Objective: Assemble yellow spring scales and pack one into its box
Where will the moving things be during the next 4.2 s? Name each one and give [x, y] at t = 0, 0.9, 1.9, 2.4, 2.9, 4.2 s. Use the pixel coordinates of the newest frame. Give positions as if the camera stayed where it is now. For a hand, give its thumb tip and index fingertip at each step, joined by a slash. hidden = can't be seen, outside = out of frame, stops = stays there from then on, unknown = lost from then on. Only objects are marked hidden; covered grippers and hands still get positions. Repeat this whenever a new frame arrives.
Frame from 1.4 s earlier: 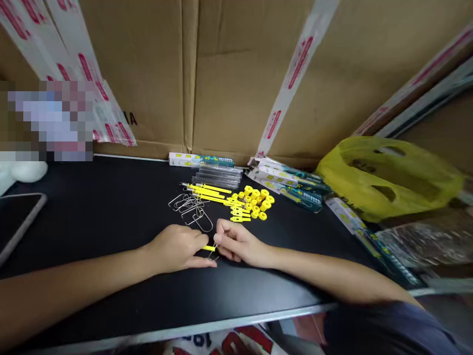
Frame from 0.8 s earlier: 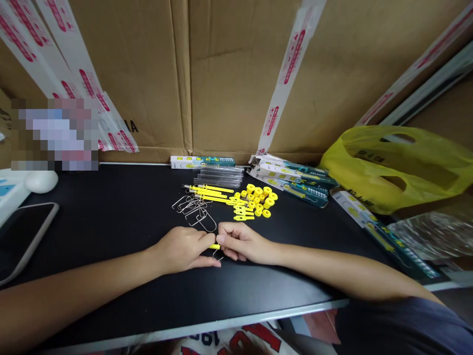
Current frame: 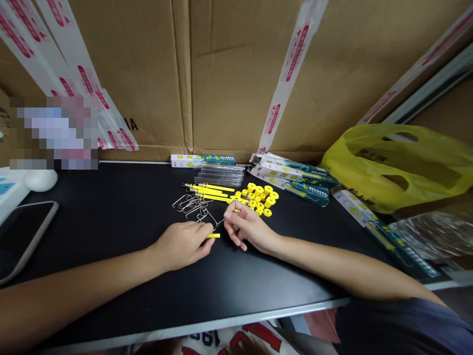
yellow rod with spring: [211, 236] [210, 228] [210, 227] [216, 218] [210, 221] [214, 223]
round yellow cap: hidden hidden [198, 233] [209, 223] [211, 220] [240, 207]
left hand: [212, 237]/[205, 239] [206, 231]/[210, 229] [200, 233]/[215, 212] [203, 230]/[203, 225] [204, 223]/[206, 224] [207, 223]/[212, 220]
right hand: [224, 213]/[230, 217] [223, 220]/[209, 209] [227, 213]/[230, 214] [236, 201]/[238, 205] [228, 213]/[233, 216] [237, 212]/[237, 206]

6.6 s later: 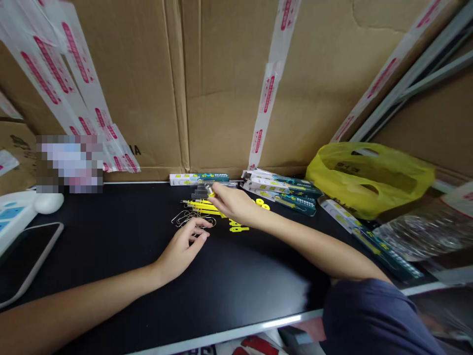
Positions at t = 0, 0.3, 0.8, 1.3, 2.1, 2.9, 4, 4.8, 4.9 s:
yellow rod with spring: [211, 194] [203, 201] hidden hidden hidden hidden hidden hidden hidden
long white and teal box: [200, 178] [200, 178] [200, 178] [199, 179] [190, 162] [230, 221] [247, 215] [250, 209] [251, 207]
left hand: [207, 234]/[211, 228] [204, 236]/[211, 237] [206, 241]/[214, 241] [205, 241]/[213, 242] [206, 240]/[214, 240] [192, 217]/[198, 215] [196, 232]/[201, 224] [196, 233]/[202, 223] [198, 235]/[206, 228]
right hand: [208, 200]/[212, 200] [202, 205]/[205, 200] [203, 182]/[206, 178] [202, 182]/[201, 173] [199, 167]/[196, 158] [246, 230]/[238, 213] [274, 213]/[279, 196] [277, 194]/[272, 205] [278, 192]/[275, 205]

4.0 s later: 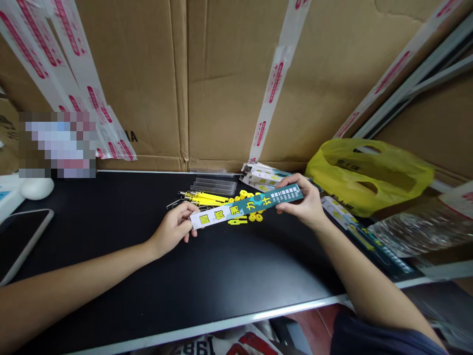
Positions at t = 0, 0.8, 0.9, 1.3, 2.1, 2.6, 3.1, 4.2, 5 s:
long white and teal box: [248, 206] [252, 201] [253, 199] [255, 195] [254, 196] [253, 197] [274, 219] [269, 219] [270, 223]
left hand: [194, 224]/[198, 215] [194, 225]/[200, 214] [195, 226]/[204, 219] [197, 225]/[208, 215] [204, 225]/[205, 212] [200, 221]/[207, 212] [203, 241]/[216, 242] [211, 242]/[218, 242] [211, 245]/[213, 238]
right hand: [274, 206]/[280, 189] [278, 187]/[272, 199] [279, 186]/[274, 199] [281, 184]/[274, 197] [279, 185]/[273, 200] [281, 186]/[271, 197] [301, 229]/[279, 207] [301, 223]/[273, 208] [298, 233]/[272, 210]

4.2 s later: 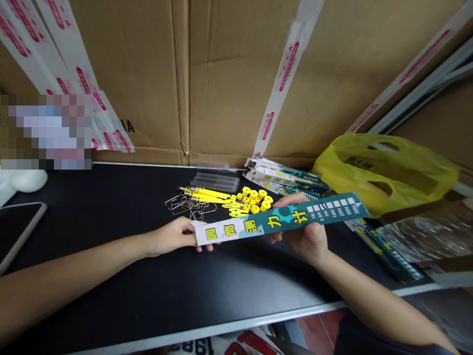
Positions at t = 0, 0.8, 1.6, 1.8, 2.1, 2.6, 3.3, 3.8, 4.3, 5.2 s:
long white and teal box: [275, 222] [277, 226] [287, 215] [286, 216] [285, 209] [286, 214] [295, 202] [302, 195] [313, 193] [292, 167]
assembled yellow spring scale: hidden hidden hidden hidden hidden hidden hidden [229, 225] [240, 238] [240, 229]
left hand: [210, 242]/[218, 242] [211, 245]/[213, 238] [211, 255]/[218, 253] [211, 264]/[222, 262] [212, 255]/[213, 251] [211, 260]/[225, 246] [211, 239]/[211, 241] [211, 233]/[204, 226] [216, 258]/[215, 252] [214, 250]/[212, 247]
right hand: [312, 228]/[279, 209] [308, 239]/[278, 211] [332, 212]/[295, 199] [327, 206]/[295, 197] [321, 195]/[298, 199] [329, 212]/[293, 200] [345, 184]/[308, 191] [347, 172]/[318, 183] [357, 163]/[329, 165] [324, 169]/[307, 171]

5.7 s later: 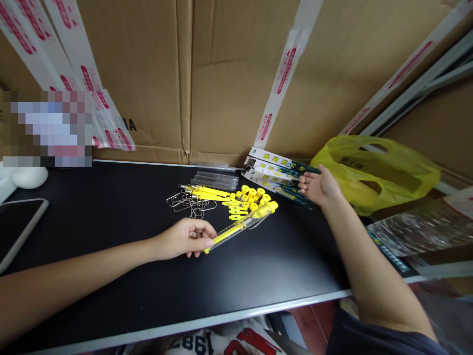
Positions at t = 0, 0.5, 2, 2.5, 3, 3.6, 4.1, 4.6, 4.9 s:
assembled yellow spring scale: [241, 226] [237, 228] [208, 241] [208, 242] [205, 238] stops
left hand: [215, 245]/[213, 242] [214, 247]/[214, 244] [210, 250]/[226, 229] [211, 248]/[226, 230] [210, 244]/[224, 227] stops
right hand: [319, 166]/[307, 173] [266, 200]/[271, 219] [235, 241]/[241, 243] [235, 248]/[241, 245] [235, 241]/[241, 247] [235, 250]/[235, 237] [235, 244]/[236, 240] stops

